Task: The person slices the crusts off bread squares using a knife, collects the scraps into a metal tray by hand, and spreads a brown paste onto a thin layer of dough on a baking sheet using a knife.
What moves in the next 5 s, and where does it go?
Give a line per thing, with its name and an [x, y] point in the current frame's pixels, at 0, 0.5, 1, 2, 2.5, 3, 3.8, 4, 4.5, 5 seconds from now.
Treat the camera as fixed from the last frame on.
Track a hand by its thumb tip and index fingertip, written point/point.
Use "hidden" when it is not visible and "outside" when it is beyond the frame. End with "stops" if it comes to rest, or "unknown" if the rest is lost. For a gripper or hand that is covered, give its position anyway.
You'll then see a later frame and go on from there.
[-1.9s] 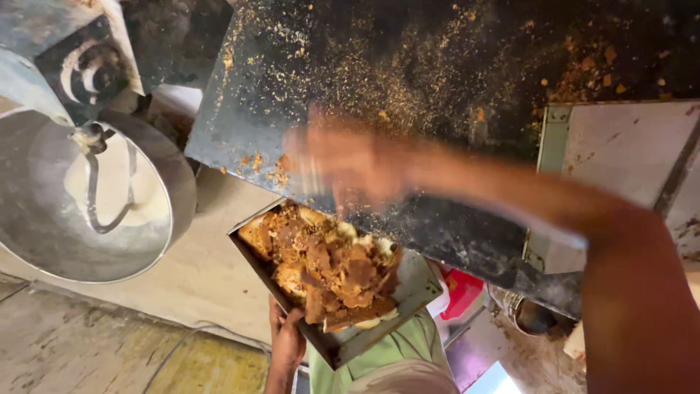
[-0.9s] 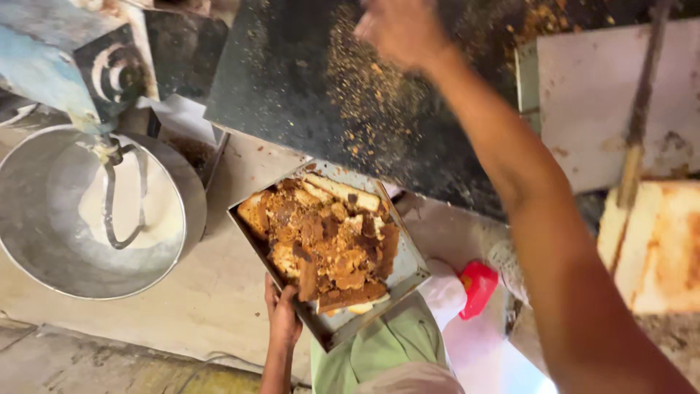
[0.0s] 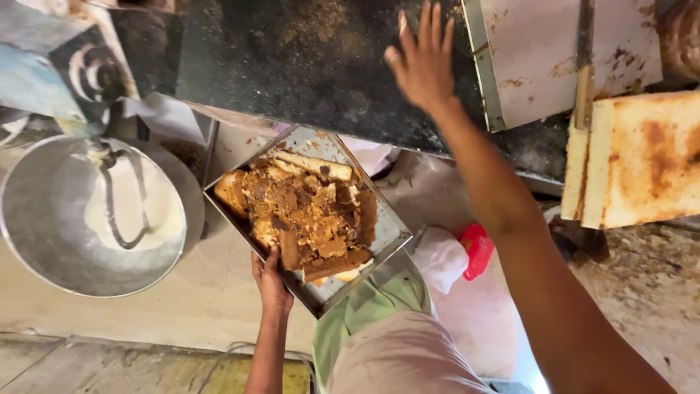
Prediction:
metal tray of cake scraps: [307, 217] [267, 241] [142, 114] hidden hidden hidden hidden hidden hidden hidden
rectangular metal baking pan: [563, 49] [563, 49] [563, 49] [563, 49] [563, 49] [563, 49] [561, 55] [560, 60] [564, 43] [547, 45]
long knife with wooden handle: [585, 49] [585, 49] [585, 49] [585, 49] [585, 49] [599, 84] [649, 133] [659, 142] stops
left hand: [276, 252]/[268, 241] [213, 277]/[214, 266] [117, 238]/[99, 210] unknown
right hand: [368, 69]/[373, 39] [318, 154]/[335, 149] [277, 73]/[261, 67] outside [434, 75]/[426, 78] [551, 125]/[586, 117] [685, 130]/[692, 135] [581, 151]/[588, 148] [528, 114]/[525, 118] [520, 94]/[509, 101]

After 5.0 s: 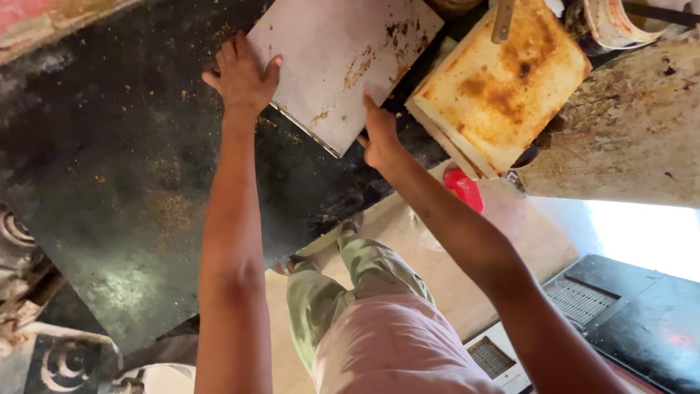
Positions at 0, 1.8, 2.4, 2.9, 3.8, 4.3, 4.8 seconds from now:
rectangular metal baking pan: [342, 60] [134, 180] [124, 187] [146, 207] [160, 192] [151, 192] [156, 186]
brown rectangular cake: hidden [135, 179] [130, 183] [150, 206] [163, 190] [154, 190] [158, 184]
long knife with wooden handle: [503, 19] hidden [323, 141] [272, 188] [333, 238] [329, 245] [387, 254]
left hand: [277, 65]/[236, 38] [183, 205]/[141, 184] [147, 206]/[114, 175] [95, 200]/[74, 174] [67, 194]/[46, 184] [54, 198]/[33, 186] [58, 185]/[42, 172]

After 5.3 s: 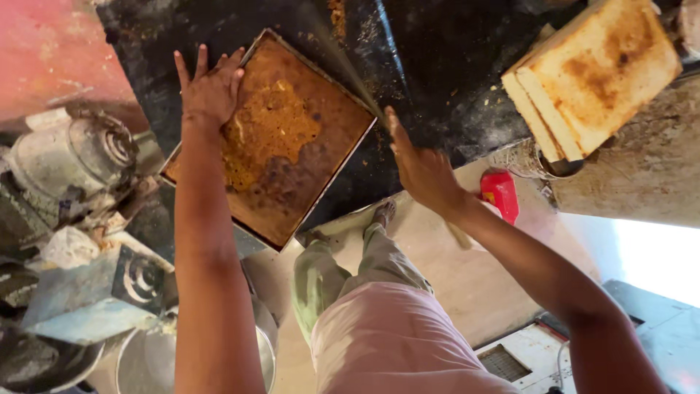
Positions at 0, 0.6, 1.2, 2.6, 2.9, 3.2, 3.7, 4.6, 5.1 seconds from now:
long knife with wooden handle: [381, 115] [361, 111] [417, 125] [361, 104] [337, 106] [328, 97] [325, 90] [486, 164] [542, 215]
left hand: [240, 72]/[239, 49] [238, 73]/[236, 58] [241, 77]/[238, 64] [221, 191]/[190, 210] [192, 150]/[154, 146] [198, 109]/[169, 89] [199, 105]/[175, 82] [194, 106]/[172, 84] [174, 110]/[139, 92]
right hand: [399, 153]/[395, 115] [384, 131]/[357, 94] [463, 138]/[417, 114] [371, 141]/[367, 108] [352, 128]/[325, 83] [341, 115]/[317, 71] [343, 106]/[313, 65] [436, 153]/[398, 143] [467, 181]/[446, 148]

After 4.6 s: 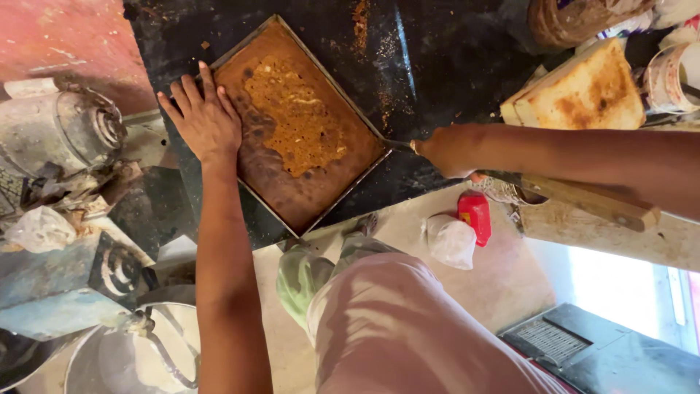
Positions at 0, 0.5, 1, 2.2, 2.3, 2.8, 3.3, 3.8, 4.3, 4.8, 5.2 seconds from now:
rectangular metal baking pan: [288, 125] [289, 123] [288, 112] [308, 125] [306, 127] [308, 137] [323, 113] [327, 136] [343, 111] [355, 117] [351, 101]
brown rectangular cake: [288, 125] [289, 122] [287, 112] [307, 125] [306, 127] [308, 136] [324, 113] [327, 138] hidden hidden hidden
long knife with wooden handle: [492, 173] [539, 222] [430, 152] [395, 95] [430, 119] [443, 73] [464, 58] stops
left hand: [220, 88]/[201, 64] [203, 89]/[170, 67] [243, 157]/[225, 142] [244, 91]/[243, 75] [243, 92]/[242, 76] [239, 108]/[212, 84] [242, 161]/[233, 167] [207, 119]/[204, 124] [226, 179]/[235, 160] [290, 170]/[260, 153] [273, 152]/[254, 142]
right hand: [454, 157]/[416, 144] [481, 184]/[463, 152] [440, 173]/[445, 135] [433, 113]/[402, 82] [461, 131]/[425, 106] [465, 123]/[453, 87] [371, 57]/[382, 57] [418, 79]/[418, 80] [451, 129]/[448, 110] [441, 134]/[433, 133] [433, 132]/[430, 121]

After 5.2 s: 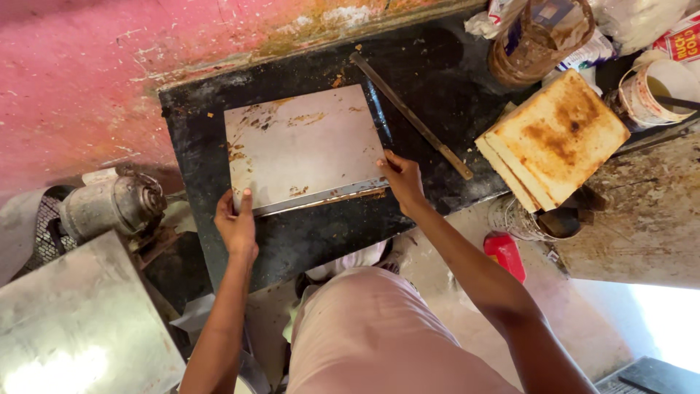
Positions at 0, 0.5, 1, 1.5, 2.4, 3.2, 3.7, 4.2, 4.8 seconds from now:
rectangular metal baking pan: [306, 149] [295, 141] [271, 107] [243, 56] [233, 45] stops
large brown baking paper sheet: hidden hidden [303, 143] [303, 143] [303, 143] [293, 134] [290, 122] [243, 86] [148, 144]
left hand: [247, 193]/[236, 189] [228, 195]/[220, 195] [196, 124]/[175, 121] [165, 52]/[131, 35] [279, 207]/[274, 187] [268, 199]/[267, 191] [237, 139]/[233, 141] [171, 86]/[171, 88] [52, 177]/[49, 167]
right hand: [377, 165]/[376, 158] [362, 164]/[368, 148] [349, 93]/[351, 83] [367, 138]/[368, 131] [365, 166]/[363, 150] [367, 167]/[363, 163] [346, 117]/[338, 104] [313, 56]/[301, 42] [275, 139]/[273, 121]

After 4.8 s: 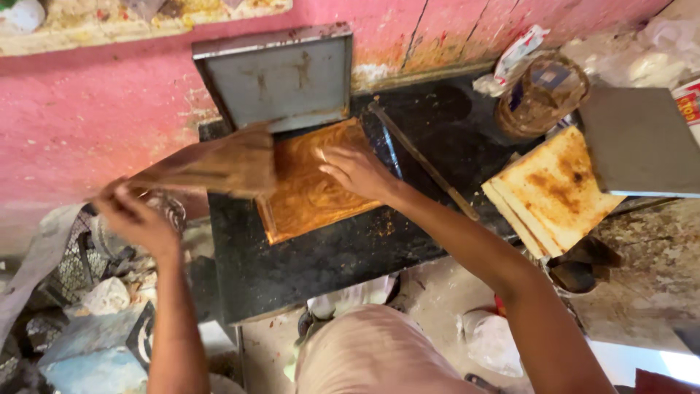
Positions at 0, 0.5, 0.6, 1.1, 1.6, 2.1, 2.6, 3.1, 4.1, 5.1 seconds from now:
large brown baking paper sheet: [208, 166] [134, 277] [150, 280] [174, 248] [196, 258] [230, 245] [103, 298] [170, 263] [200, 248] [292, 210]
narrow brown paper strip: [266, 217] [256, 187] [254, 190] [241, 185] [195, 140] hidden hidden hidden hidden hidden
narrow brown paper strip: [367, 155] [367, 155] [367, 155] [367, 155] [367, 155] [370, 150] [371, 155] [369, 153] [367, 88] [378, 142]
left hand: [123, 191]/[120, 182] [70, 286]/[81, 286] [94, 285]/[97, 284] [151, 266]/[155, 262] [166, 261]/[170, 254] [216, 253]/[196, 235] [54, 321]/[32, 314] [126, 282]/[99, 275] [184, 257]/[191, 237] [337, 238]/[321, 218]
right hand: [321, 169]/[319, 152] [284, 233]/[279, 230] [283, 233]/[280, 230] [257, 179]/[264, 179] [224, 197]/[215, 185] [382, 201]/[381, 197] [391, 202]/[388, 193] [385, 202]/[383, 196] [391, 26]/[395, 20] [391, 147]/[396, 137]

